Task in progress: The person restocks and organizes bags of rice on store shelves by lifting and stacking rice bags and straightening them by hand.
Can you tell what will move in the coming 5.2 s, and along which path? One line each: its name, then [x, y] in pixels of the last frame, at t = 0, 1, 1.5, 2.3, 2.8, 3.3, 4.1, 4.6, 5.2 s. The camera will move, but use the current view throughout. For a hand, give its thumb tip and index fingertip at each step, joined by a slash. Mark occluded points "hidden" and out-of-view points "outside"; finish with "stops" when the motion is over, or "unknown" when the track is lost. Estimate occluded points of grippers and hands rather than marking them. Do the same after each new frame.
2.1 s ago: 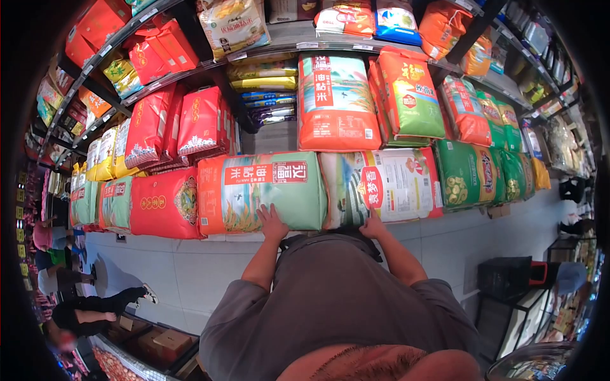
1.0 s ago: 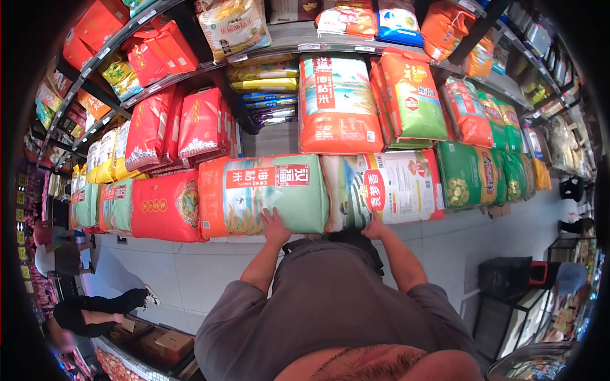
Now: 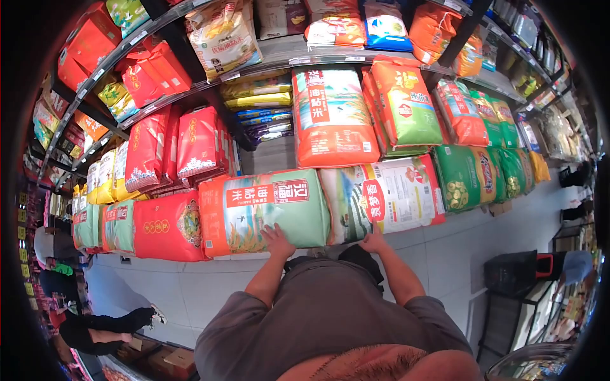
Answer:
left hand: [292, 244]/[274, 224] [315, 244]/[299, 229] [371, 240]/[365, 226] [376, 240]/[362, 226] [379, 231]/[369, 227] [397, 219]/[375, 222] [439, 217]/[422, 215] [460, 213]/[459, 217] [461, 196]/[459, 201]
right hand: [359, 244]/[363, 242] [405, 280]/[407, 279] [417, 295]/[414, 295] [421, 300]/[418, 301] [428, 299]/[427, 298] [463, 265]/[460, 266] [483, 252]/[480, 253] [490, 254]/[488, 255] [499, 239]/[497, 240]

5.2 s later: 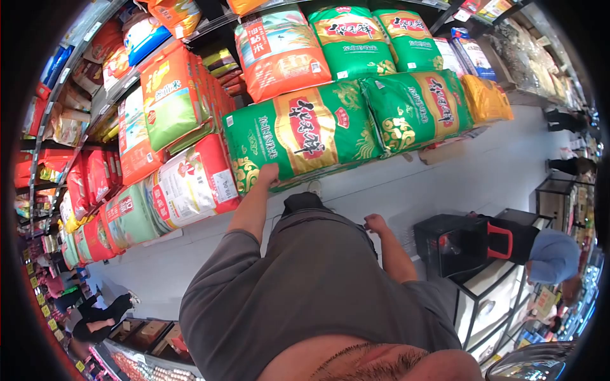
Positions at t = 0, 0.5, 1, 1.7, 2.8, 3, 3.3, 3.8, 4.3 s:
left hand: [277, 167]/[277, 173] [278, 164]/[283, 171] [288, 161]/[295, 164] [333, 141]/[333, 145] [355, 130]/[346, 139] [352, 133]/[342, 141] [358, 136]/[346, 140] [370, 147]/[348, 137] [366, 145]/[345, 135]
right hand: [364, 219]/[363, 220] [362, 196]/[361, 196] [377, 171]/[375, 172] [410, 113]/[417, 118] [411, 112]/[414, 115] [411, 112]/[416, 116] [405, 121]/[409, 123] [412, 132]/[412, 130] [418, 130]/[416, 129]

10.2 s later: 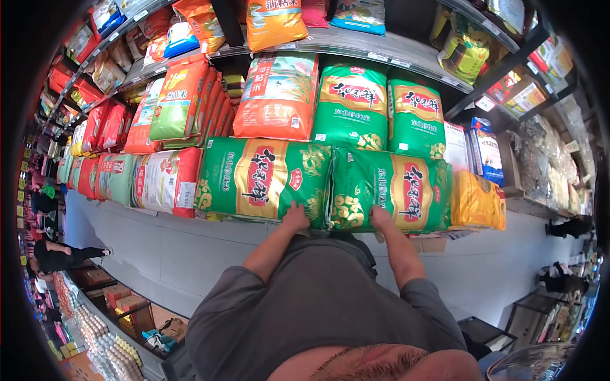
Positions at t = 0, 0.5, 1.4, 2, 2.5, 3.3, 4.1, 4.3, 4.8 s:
left hand: [304, 221]/[301, 204] [292, 227]/[294, 207] [301, 214]/[305, 195] [303, 216]/[307, 196] [303, 214]/[306, 196] [304, 215]/[306, 195] [304, 217]/[305, 195] [302, 217]/[304, 197] [275, 230]/[279, 222]
right hand: [370, 218]/[371, 212] [371, 219]/[387, 209] [371, 219]/[387, 211] stops

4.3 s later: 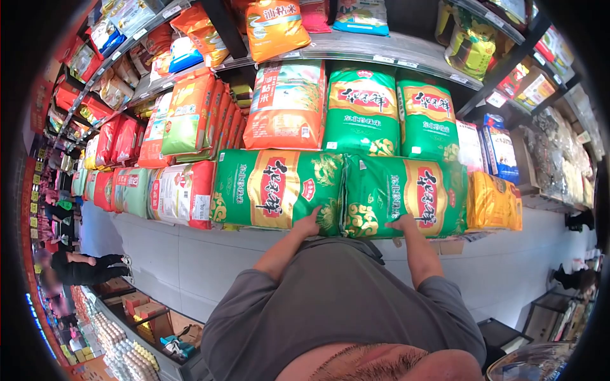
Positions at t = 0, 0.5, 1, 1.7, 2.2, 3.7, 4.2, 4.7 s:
left hand: [316, 228]/[318, 207] [290, 242]/[293, 233] [312, 223]/[307, 219] [320, 226]/[304, 216] [326, 220]/[304, 215] stops

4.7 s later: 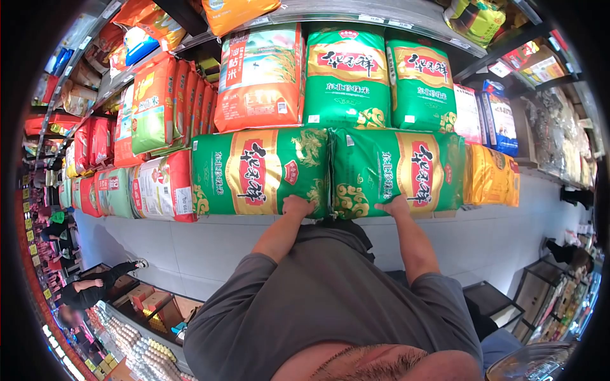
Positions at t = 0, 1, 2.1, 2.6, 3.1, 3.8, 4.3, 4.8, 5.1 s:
right hand: [378, 207]/[401, 197] [376, 206]/[389, 193] [432, 207]/[435, 200] [454, 198]/[461, 189] [452, 211]/[454, 202] [453, 202]/[460, 192] [452, 205]/[457, 194] stops

